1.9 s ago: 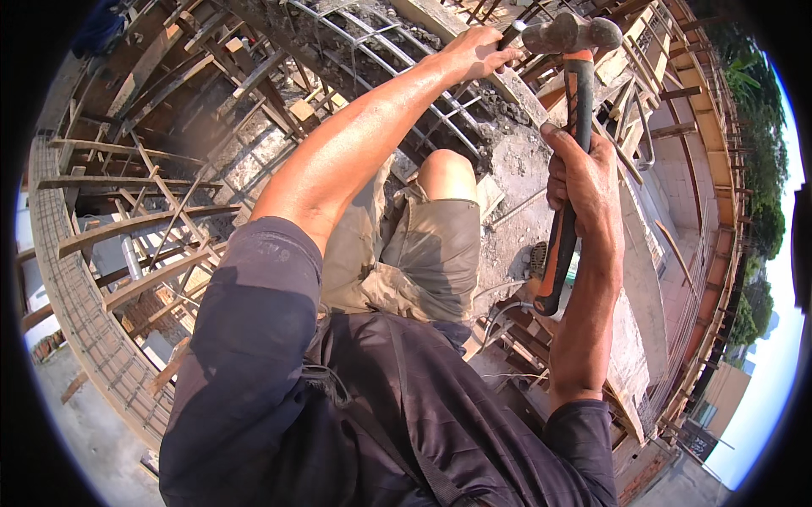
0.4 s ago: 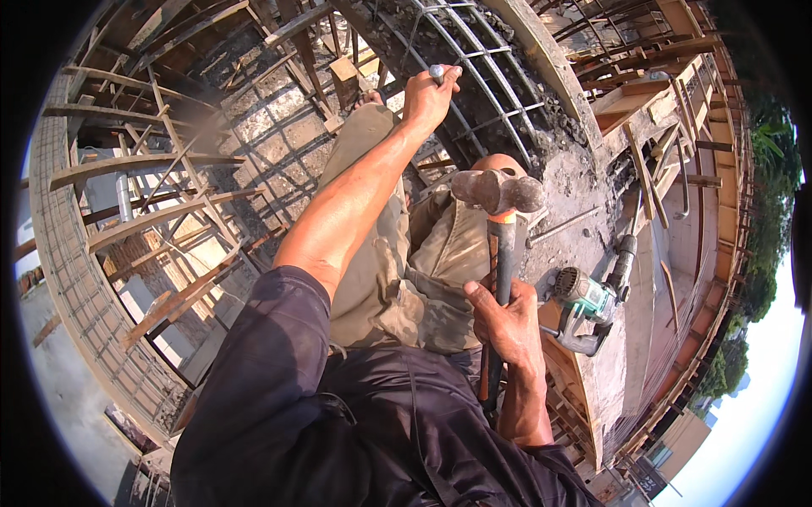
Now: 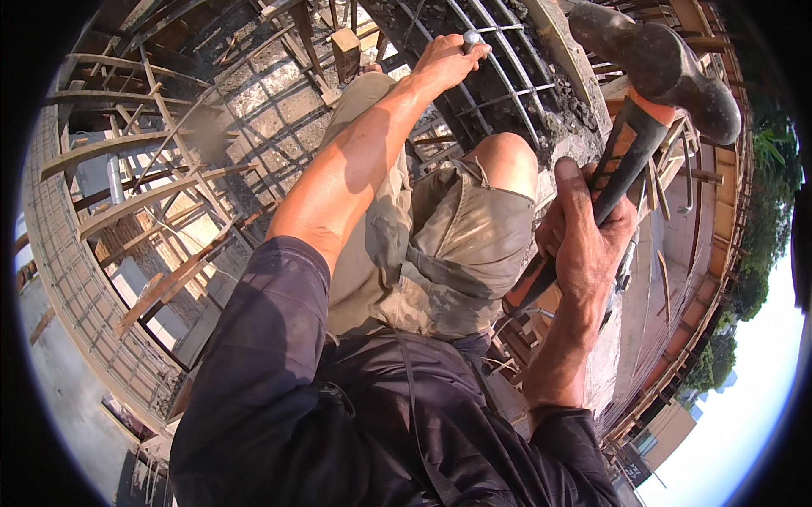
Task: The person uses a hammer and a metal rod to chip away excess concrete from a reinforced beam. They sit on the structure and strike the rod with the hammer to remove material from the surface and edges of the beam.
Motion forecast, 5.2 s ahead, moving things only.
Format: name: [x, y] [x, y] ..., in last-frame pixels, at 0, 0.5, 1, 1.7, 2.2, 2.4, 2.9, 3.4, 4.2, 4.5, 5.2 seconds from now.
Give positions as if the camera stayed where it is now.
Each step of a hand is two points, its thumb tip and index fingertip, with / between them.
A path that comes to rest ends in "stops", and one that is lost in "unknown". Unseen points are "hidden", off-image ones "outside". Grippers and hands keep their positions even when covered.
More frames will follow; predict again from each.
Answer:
ball-peen hammer with black and orange handle: [622, 162] [635, 83] [621, 86] [683, 91] [747, 93] [531, 112] [586, 84] [687, 101] [498, 103] [713, 79] [579, 98]
steel chisel rod: [467, 43] [478, 48] [475, 48] [471, 49] [470, 49] [479, 56] [478, 49] [478, 51] [472, 51] [469, 51] [485, 56]
left hand: [490, 49]/[473, 63] [493, 56]/[485, 62] [488, 57]/[480, 62] [487, 56]/[481, 61] [484, 57]/[475, 67] [494, 64]/[485, 64] [493, 57]/[483, 65] [492, 59]/[481, 67] [462, 56]/[457, 46] [486, 64]/[476, 64] [497, 68]/[490, 59]
right hand: [565, 164]/[559, 202] [568, 71]/[586, 113] [560, 86]/[569, 122] [609, 34]/[596, 84] [632, 21]/[638, 92] [523, 140]/[540, 154] [543, 91]/[557, 121] [595, 49]/[600, 113] [489, 140]/[511, 154] [620, 8]/[628, 74] [548, 108]/[556, 137]

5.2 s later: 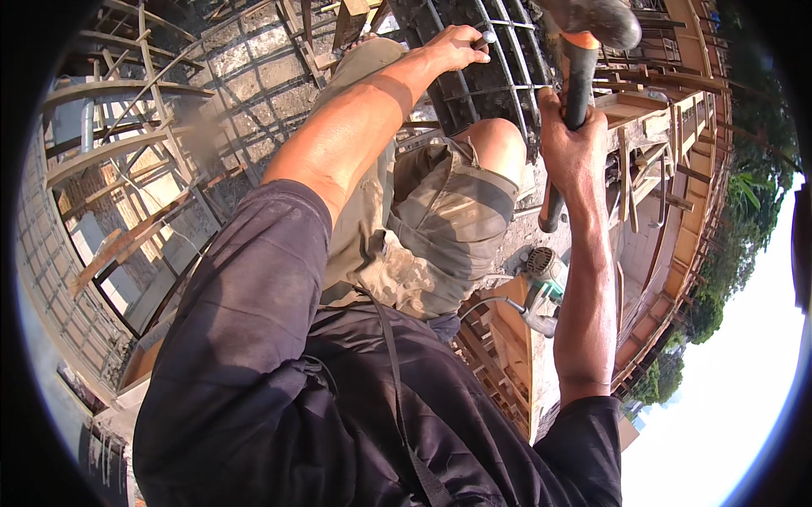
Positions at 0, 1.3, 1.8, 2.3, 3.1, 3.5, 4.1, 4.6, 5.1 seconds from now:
ball-peen hammer with black and orange handle: [577, 91] [516, 94] [532, 92] [608, 95] [553, 215] [544, 227] [533, 235] [541, 260] [530, 272]
steel chisel rod: [481, 42] [460, 43] [470, 47] [476, 46] [456, 66] [441, 79] [428, 80] outside outside
left hand: [491, 55]/[485, 46] [468, 45]/[465, 31] [466, 62]/[471, 49] [471, 63]/[476, 44] [490, 66]/[461, 81] [473, 71]/[453, 87] [463, 74]/[444, 84] outside outside/[415, 0]
right hand: [546, 95]/[548, 123] [511, 113]/[525, 132] [522, 118]/[536, 135] [562, 89]/[562, 118] [528, 224]/[529, 248] [518, 236]/[519, 257] [504, 244]/[506, 266] [511, 270]/[511, 288] [506, 272]/[508, 288]

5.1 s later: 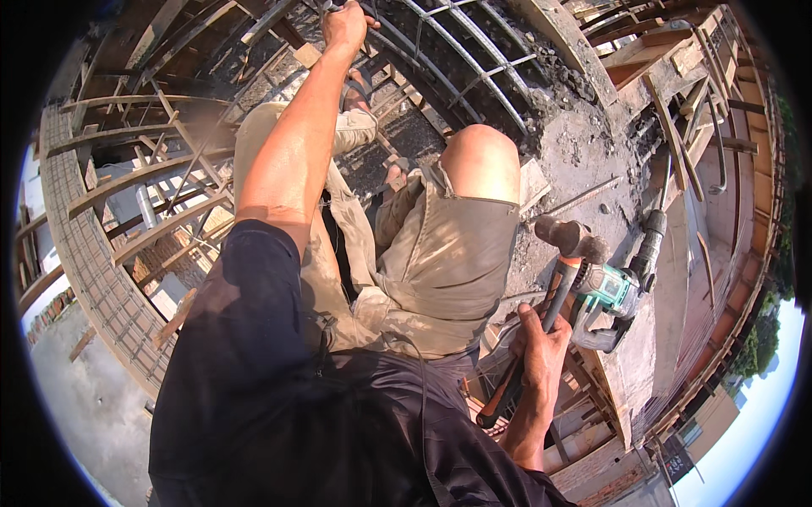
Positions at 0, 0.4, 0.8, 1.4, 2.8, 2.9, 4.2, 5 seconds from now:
ball-peen hammer with black and orange handle: [556, 298] [559, 264] [556, 275] [548, 273] [447, 64] [439, 64] [538, 120] [566, 147]
steel chisel rod: [337, 6] [400, 118] [414, 86] [345, 45] [384, 6] [384, 4] [476, 106] [461, 62]
left hand: [357, 3]/[369, 20] [412, 113]/[411, 121] [445, 70]/[431, 96] [359, 18]/[368, 42] outside/[423, 5] outside/[421, 6] [508, 97]/[487, 108] [507, 64]/[508, 51]
right hand: [524, 302]/[530, 319] [525, 279]/[532, 299] [522, 290]/[527, 311] [516, 291]/[521, 311] [427, 90]/[471, 116] [425, 93]/[469, 119] [503, 152]/[527, 185] [515, 176]/[536, 211]

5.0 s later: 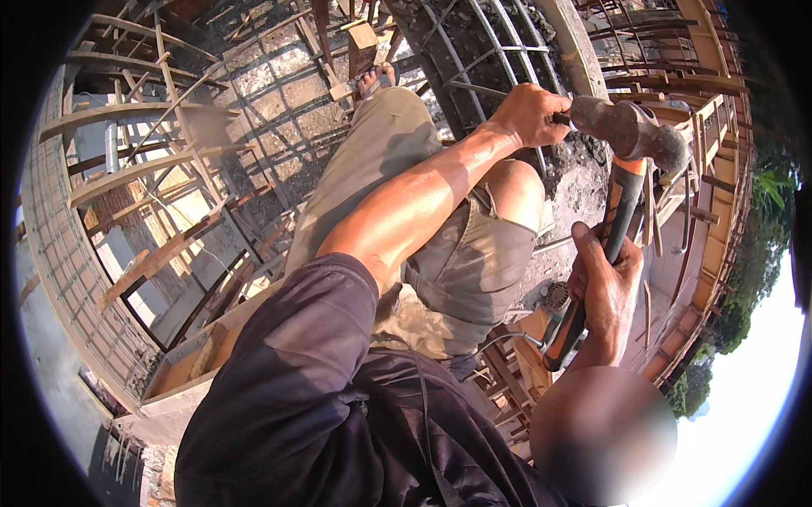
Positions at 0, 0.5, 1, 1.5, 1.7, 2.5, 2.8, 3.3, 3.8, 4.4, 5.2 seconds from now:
ball-peen hammer with black and orange handle: [618, 215] [641, 201] [625, 202] [597, 157] [611, 182] [584, 250] [585, 242] [624, 194] [616, 124] [650, 137] [591, 275]
steel chisel rod: [527, 109] [534, 103] [523, 91] [515, 73] [522, 63] [514, 46] [511, 39] [509, 56] [505, 57] [501, 56] [468, 105]
left hand: [564, 126]/[567, 115] [565, 99]/[558, 102] [555, 82]/[540, 93] [552, 65]/[542, 76] [550, 50]/[533, 69] outside/[486, 9] [534, 38]/[524, 57] [535, 62]/[526, 72] [528, 63]/[515, 68] [528, 69]/[516, 69] [487, 85]/[470, 100]
right hand: [580, 225]/[584, 251] [593, 210]/[605, 226] [580, 211]/[589, 231] [570, 169]/[579, 200] [578, 189]/[582, 218] [559, 257]/[559, 281] [554, 248]/[558, 269] [586, 192]/[580, 221] [578, 133]/[579, 167] [589, 124]/[590, 161] [565, 287]/[559, 304]

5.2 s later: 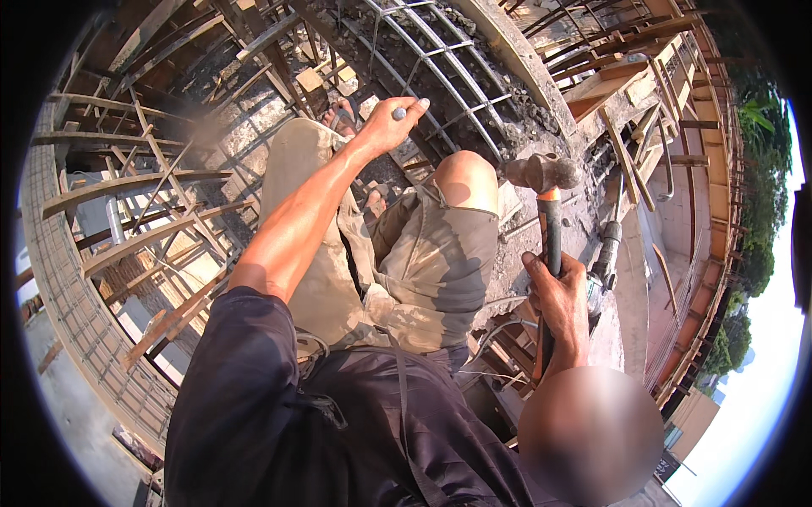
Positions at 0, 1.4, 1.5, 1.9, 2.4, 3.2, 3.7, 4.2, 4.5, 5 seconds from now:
ball-peen hammer with black and orange handle: [551, 234] [594, 203] [625, 186] [547, 105] [498, 127] [591, 91] [530, 210] [526, 279] [515, 279] [509, 287]
steel chisel rod: [398, 114] [438, 53] [442, 58] [451, 56] [452, 54] [455, 52] [483, 106] [437, 52] [362, 27] [364, 83]
left hand: [408, 91]/[401, 109] [463, 44]/[444, 72] [472, 53]/[449, 76] [478, 61]/[464, 73] [476, 61]/[466, 70] [479, 58]/[464, 71] [501, 106]/[485, 110] outside [374, 15]/[376, 41] [384, 59]/[385, 85]
right hand: [524, 253]/[527, 273] [554, 213]/[556, 234] [569, 170]/[569, 200] [523, 125]/[533, 151] [485, 149]/[499, 171] [532, 89]/[534, 118] [512, 230]/[516, 248] [509, 292]/[513, 305] [497, 289]/[500, 302] [488, 290]/[493, 302]

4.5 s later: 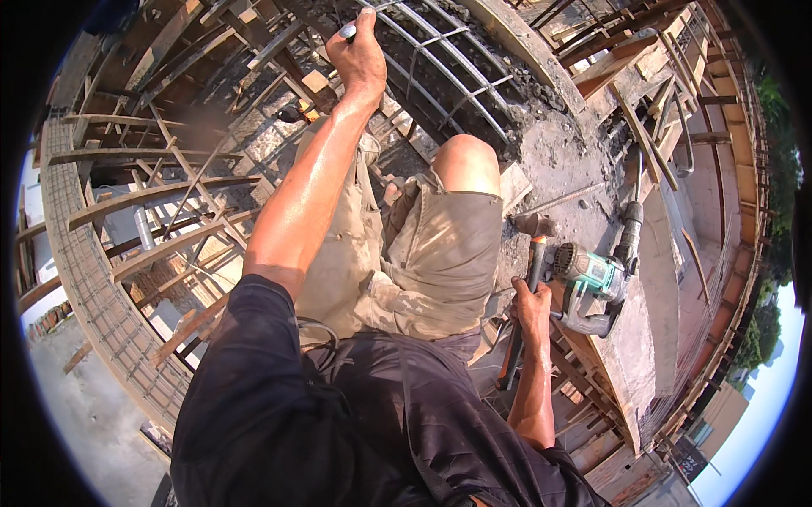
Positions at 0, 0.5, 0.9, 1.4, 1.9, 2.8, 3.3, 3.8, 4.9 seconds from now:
steel chisel rod: [355, 25] [370, 78] [384, 124] [380, 168] [381, 158] [378, 155] [374, 160] [394, 186] [402, 181]
left hand: [364, 13]/[371, 37] [387, 54]/[391, 79] [418, 134]/[413, 115] [391, 157]/[387, 172] [377, 178]/[370, 175] [372, 173]/[365, 173] [377, 167]/[375, 173] [389, 193]/[388, 191] [404, 168]/[409, 175]

